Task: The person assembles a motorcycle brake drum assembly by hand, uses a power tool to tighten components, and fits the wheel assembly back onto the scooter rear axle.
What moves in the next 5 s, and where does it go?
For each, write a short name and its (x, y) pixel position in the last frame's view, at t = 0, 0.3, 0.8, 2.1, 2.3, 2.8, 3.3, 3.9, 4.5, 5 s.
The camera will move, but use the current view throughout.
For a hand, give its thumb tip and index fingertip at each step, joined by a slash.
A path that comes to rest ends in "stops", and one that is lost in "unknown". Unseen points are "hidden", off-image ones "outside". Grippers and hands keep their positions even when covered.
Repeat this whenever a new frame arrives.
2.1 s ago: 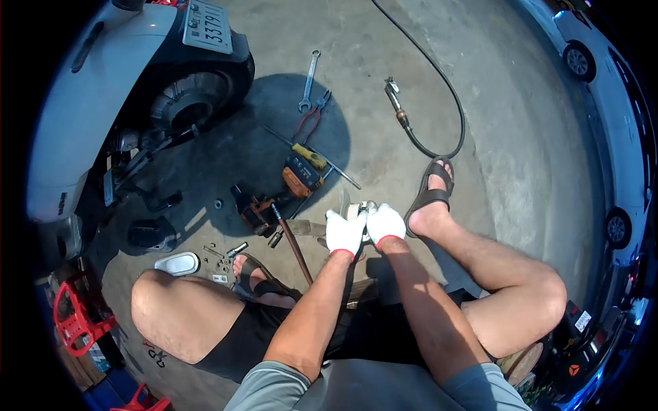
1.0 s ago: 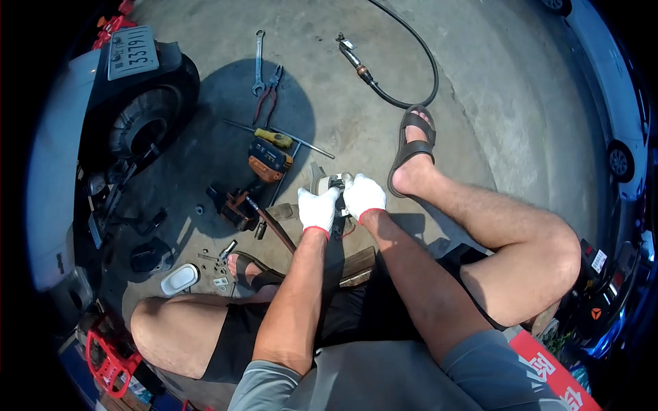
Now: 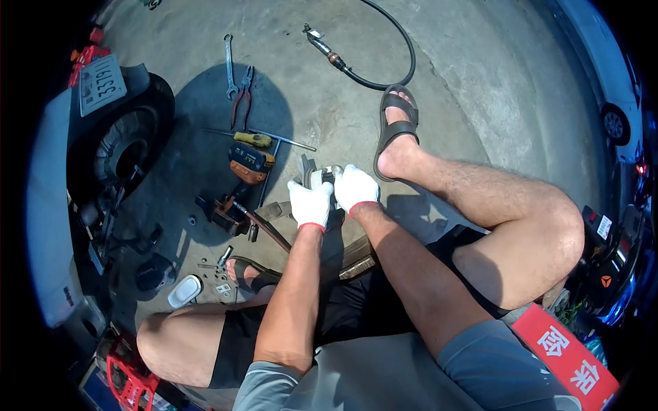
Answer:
round metal drum brake assembly: (324, 181) (323, 183) (323, 179) (320, 185) (316, 190) (316, 190) (312, 190) (311, 189) (323, 187) (308, 179)
left hand: (326, 184)/(299, 179) (325, 186)/(295, 179) (328, 183)/(300, 176) (326, 190)/(298, 179) (318, 191)/(301, 174) (316, 191)/(304, 172) (309, 190)/(300, 173) (303, 186)/(288, 173) (315, 186)/(290, 173) (298, 183)/(283, 168)
right hand: (339, 170)/(347, 178) (338, 171)/(345, 180) (336, 169)/(347, 176) (337, 172)/(343, 179) (332, 173)/(337, 180) (332, 172)/(334, 180) (326, 172)/(326, 179) (319, 167)/(330, 172) (325, 173)/(336, 167) (311, 166)/(324, 159)

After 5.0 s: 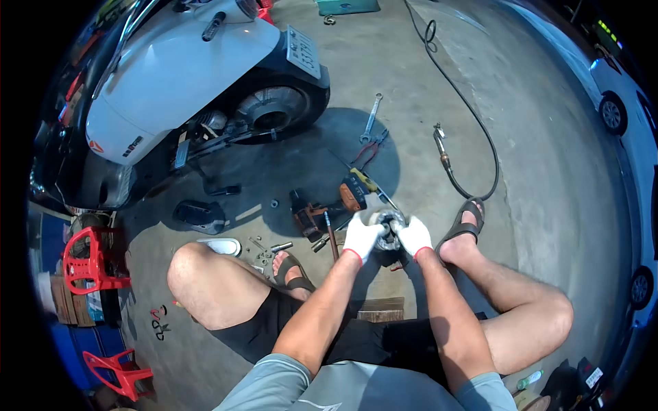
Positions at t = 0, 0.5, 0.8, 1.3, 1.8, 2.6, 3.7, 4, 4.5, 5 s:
round metal drum brake assembly: (388, 230) (375, 217) (362, 206) (334, 188) (327, 169) (336, 165) (336, 165) (337, 165) (347, 165) (333, 165)
red-handled combination pliers: (371, 149) (371, 149) (371, 149) (371, 149) (371, 149) (383, 90) (329, 164) (328, 140) (313, 130) (364, 133)
left hand: (383, 227)/(376, 212) (370, 217)/(370, 198) (356, 204)/(349, 190) (329, 191)/(321, 181) (322, 172)/(312, 167) (323, 167)/(328, 161) (325, 171)/(327, 164) (327, 168)/(322, 159) (341, 170)/(333, 156) (315, 169)/(321, 160)
right hand: (394, 223)/(403, 225) (394, 211)/(392, 210) (390, 194)/(388, 194) (375, 158)/(387, 156) (394, 155)/(397, 158) (399, 83)/(388, 89) (368, 189)/(370, 180) (365, 174)/(370, 162) (361, 170)/(365, 163) (387, 161)/(396, 166)

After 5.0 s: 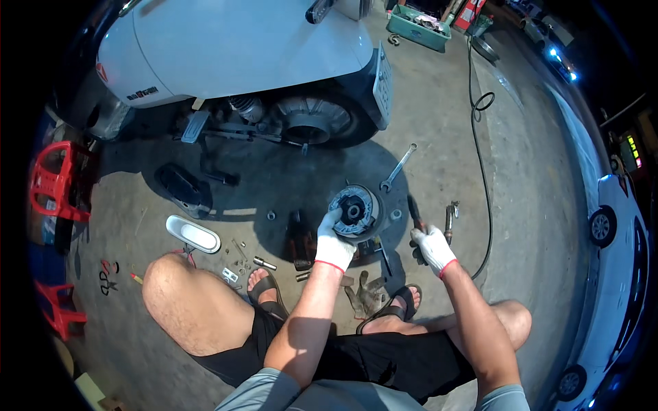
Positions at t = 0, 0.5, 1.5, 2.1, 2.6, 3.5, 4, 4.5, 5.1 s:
round metal drum brake assembly: (356, 213) (358, 213) (382, 228) (386, 228) (389, 230) (373, 238) (371, 237) (362, 224) (363, 219)
red-handled combination pliers: (417, 219) (399, 268) stops
left hand: (337, 210)/(345, 200) (338, 208)/(349, 196) (354, 208)/(378, 205) (358, 208)/(372, 206) (363, 211)/(370, 206) (357, 221)/(376, 220) (359, 221)/(377, 219) (334, 210)/(357, 204) (331, 208)/(355, 202)
right hand: (409, 231)/(413, 237) (411, 240)/(414, 243) (421, 210)/(413, 218) (425, 210)/(412, 206) (421, 212)/(413, 206) (393, 217)/(387, 210) (394, 214)/(388, 210) (398, 223)/(397, 216) (398, 225)/(395, 232)

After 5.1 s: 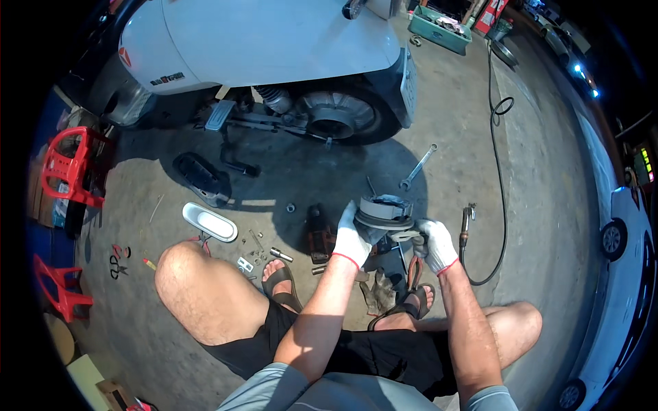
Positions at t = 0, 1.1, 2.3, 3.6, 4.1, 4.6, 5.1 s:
round metal drum brake assembly: (385, 216) (391, 203) (323, 152) (322, 140) (327, 135) (331, 126) (327, 126)
scooter brake cable: (305, 134) (301, 135) (282, 154) (280, 147) (284, 138) (283, 134) (276, 134)
left hand: (353, 203)/(377, 198) (310, 142)/(309, 143) (308, 165)/(310, 164) (311, 151)/(308, 151) (325, 138)/(317, 141) (328, 128)/(312, 130) (322, 132)/(303, 130)
right hand: (419, 224)/(415, 230) (420, 217)/(412, 214) (367, 156)/(358, 157) (364, 150)/(355, 150) (367, 134)/(357, 134) (373, 131)/(362, 129) (367, 130)/(357, 130)

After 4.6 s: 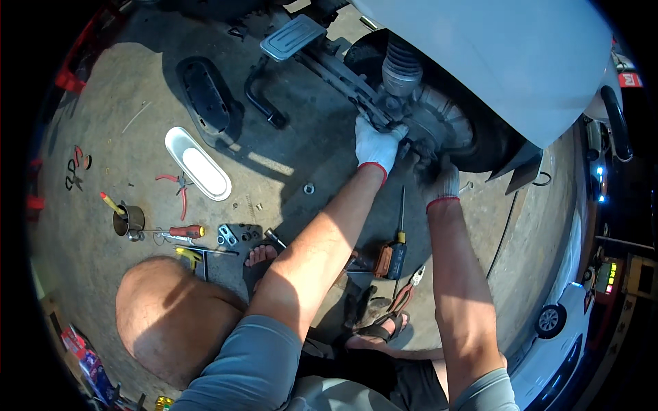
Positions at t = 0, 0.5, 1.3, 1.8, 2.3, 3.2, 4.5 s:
black air hose with coupler: (507, 226) (507, 226) (495, 285) (498, 279) (528, 301) (535, 304) (516, 264)
metal tire inflator nozzle: hidden hidden (466, 265) (458, 255) (422, 285) (453, 299) hidden
left hand: (407, 127)/(382, 113) (399, 127)/(373, 108) (384, 197)/(381, 190) (395, 268)/(391, 259) (397, 233)/(408, 257) (425, 274)/(433, 273) (308, 191)/(293, 180)
right hand: (445, 154)/(435, 145) (439, 149)/(429, 142) (446, 281)/(445, 283) (438, 267)/(442, 267) (434, 296)/(435, 287) (460, 304)/(460, 296) (495, 266)/(487, 271)

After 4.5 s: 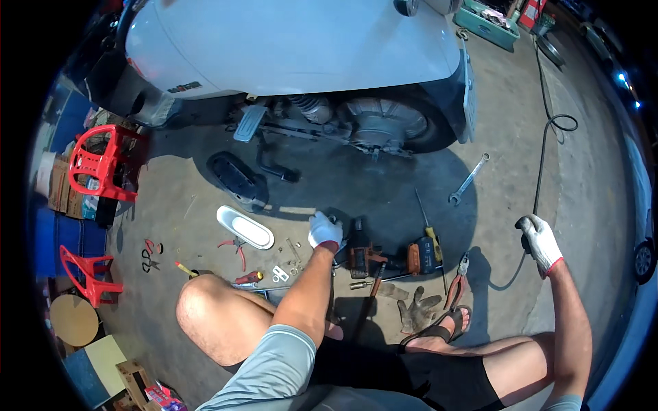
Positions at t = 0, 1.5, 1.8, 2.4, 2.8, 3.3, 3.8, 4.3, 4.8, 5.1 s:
black air hose with coupler: (536, 206) (555, 210) (553, 207) (550, 206) (552, 207) (550, 208) (539, 210) (524, 199) stops
small metal axle spacer: (332, 219) (372, 158) (371, 159) hidden hidden hidden hidden hidden hidden hidden
scooter brake cable: (334, 140) (334, 140) (334, 140) (334, 140) (334, 140) (331, 144) (347, 144) (331, 152) (330, 152) (322, 161)
left hand: (336, 221)/(322, 217) (367, 161)/(371, 158) (369, 157)/(370, 157) (378, 149)/(376, 149) (365, 154)/(360, 141) (353, 162)/(352, 155) (371, 146)/(368, 145) (350, 151)/(348, 149) (345, 148)/(344, 148) (336, 155)/(335, 156)
right hand: (522, 220)/(520, 229) (543, 215)/(536, 225) (545, 214)/(537, 224) (548, 214)/(541, 226) (549, 216)/(542, 227) (540, 233)/(539, 228) (544, 242)/(544, 238) (530, 231)/(530, 225) stops

